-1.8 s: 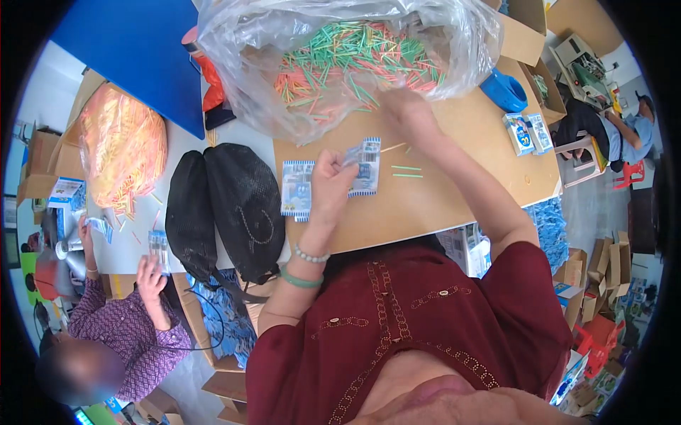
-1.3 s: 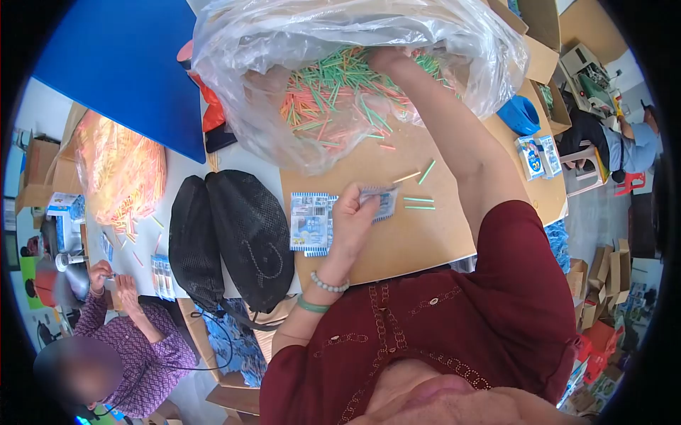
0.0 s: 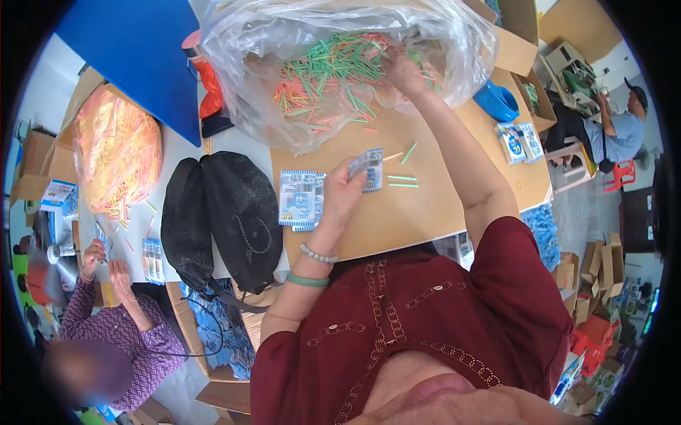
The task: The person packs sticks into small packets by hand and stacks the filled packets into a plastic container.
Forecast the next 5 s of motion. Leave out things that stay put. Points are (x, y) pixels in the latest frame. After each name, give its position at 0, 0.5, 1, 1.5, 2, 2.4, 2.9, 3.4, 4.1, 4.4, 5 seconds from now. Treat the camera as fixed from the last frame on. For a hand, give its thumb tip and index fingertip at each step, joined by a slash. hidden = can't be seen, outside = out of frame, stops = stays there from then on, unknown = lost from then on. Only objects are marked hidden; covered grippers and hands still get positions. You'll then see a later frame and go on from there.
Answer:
blue and white striped packet: (367, 172) (374, 172) (400, 178) (400, 181) (407, 181) (409, 195) (412, 200) (415, 202) (408, 200) stops
bunch of green and orange sticks: (387, 55) (435, 145) (423, 157) (439, 171) (454, 162) (432, 168) (442, 176) (442, 182) (441, 187) (435, 189) (414, 184)
left hand: (365, 172)/(370, 161) (370, 172)/(373, 159) (396, 176)/(399, 173) (402, 173)/(403, 173) (411, 182)/(406, 186) (418, 189)/(411, 193) (417, 198)/(411, 201) (423, 196)/(419, 195) (416, 195)/(408, 200) (417, 193)/(410, 194) (405, 191)/(406, 194)
right hand: (382, 60)/(385, 55) (425, 150)/(424, 146) (422, 154)/(419, 149) (440, 158)/(432, 153) (466, 137)/(457, 133) (439, 149)/(429, 145) (455, 148)/(446, 147) (452, 170)/(445, 166) (456, 172)/(449, 169) (446, 174)/(439, 171) (425, 162)/(417, 171)

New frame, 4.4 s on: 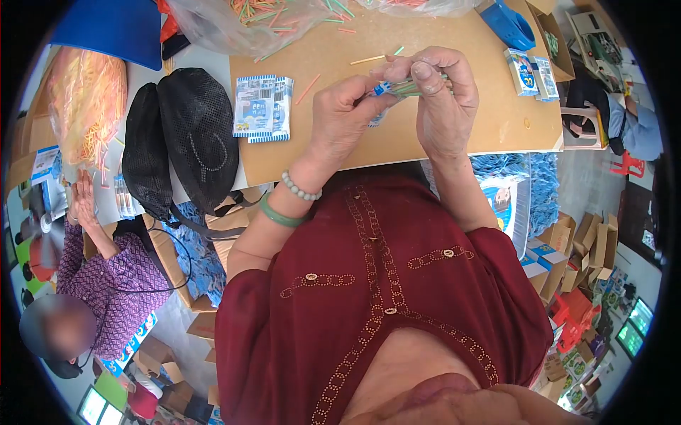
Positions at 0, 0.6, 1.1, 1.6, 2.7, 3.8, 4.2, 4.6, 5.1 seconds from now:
blue and white striped packet: (379, 104) (375, 104) (376, 97) (374, 105) (345, 98) (317, 120) (306, 120) (297, 113) (297, 114)
bunch of green and orange sticks: (410, 87) (386, 82) (384, 85) hidden (346, 84) (320, 119) hidden hidden hidden
few green sticks: hidden hidden hidden hidden (391, 56) (365, 79) (337, 81) (324, 61) (329, 65)
left hand: (393, 97)/(384, 98) (376, 93)/(379, 98) (373, 85)/(379, 87) (376, 85)/(383, 82) (336, 102)/(341, 94) (305, 121)/(311, 106) (302, 120)/(301, 110) (294, 118)/(291, 119) (293, 120)/(283, 127)
right hand: (425, 69)/(417, 65) (400, 55)/(391, 67) (402, 56)/(399, 75) (380, 57)/(370, 57) (353, 101)/(352, 92) (385, 87)/(387, 80) (359, 77)/(358, 67) (348, 58)/(343, 51) (352, 64)/(345, 55)

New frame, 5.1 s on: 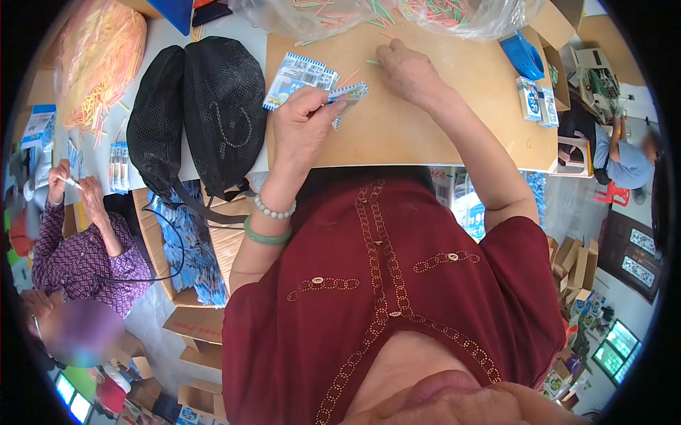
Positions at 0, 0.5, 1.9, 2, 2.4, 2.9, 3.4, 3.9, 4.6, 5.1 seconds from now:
blue and white striped packet: (345, 101) (373, 105) (411, 105) (404, 103) (402, 102) (442, 105) (495, 119) hidden hidden hidden
blue and white striped packet: hidden (299, 87) (299, 87) (299, 87) (299, 87) (299, 87) (300, 85) (302, 83) (323, 79) (340, 85)
few green sticks: (375, 63) (413, 76) (429, 100) (428, 96) hidden hidden hidden hidden hidden hidden
left hand: (340, 106)/(328, 111) (365, 107)/(355, 111) (402, 107)/(402, 100) (396, 102)/(397, 98) (386, 89)/(395, 88) (432, 102)/(436, 94) (333, 78)/(314, 68) (291, 67)/(278, 73) (316, 69)/(321, 65) (337, 76)/(345, 68)
right hand: (391, 67)/(387, 57) (415, 72)/(414, 63) (410, 106)/(410, 93) (416, 104)/(414, 87) (417, 105)/(416, 79) (425, 114)/(421, 91) (493, 119)/(487, 109) outside outside outside

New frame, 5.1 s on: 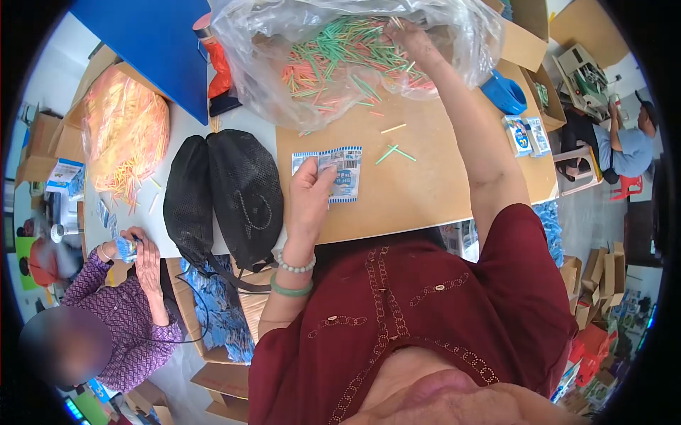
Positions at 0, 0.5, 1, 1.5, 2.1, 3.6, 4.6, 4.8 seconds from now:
blue and white striped packet: (338, 173) (398, 160) (408, 165) (405, 150) (367, 179) (399, 181) (396, 173) (395, 173)
bunch of green and orange sticks: (397, 24) hidden hidden hidden hidden (425, 172) (405, 161) (400, 169)
left hand: (334, 167)/(339, 159) (382, 153)/(380, 127) (401, 156)/(403, 133) (396, 149)/(402, 136) (368, 174)/(373, 171) (401, 185)/(398, 184) (396, 179)/(397, 162) (399, 181)/(400, 167)
right hand: (390, 29)/(388, 26) (378, 158)/(371, 153) (378, 168)/(378, 153) (384, 165)/(382, 154) (395, 165)/(392, 158) (441, 152)/(432, 150) (407, 175)/(401, 167) (411, 179)/(408, 176)

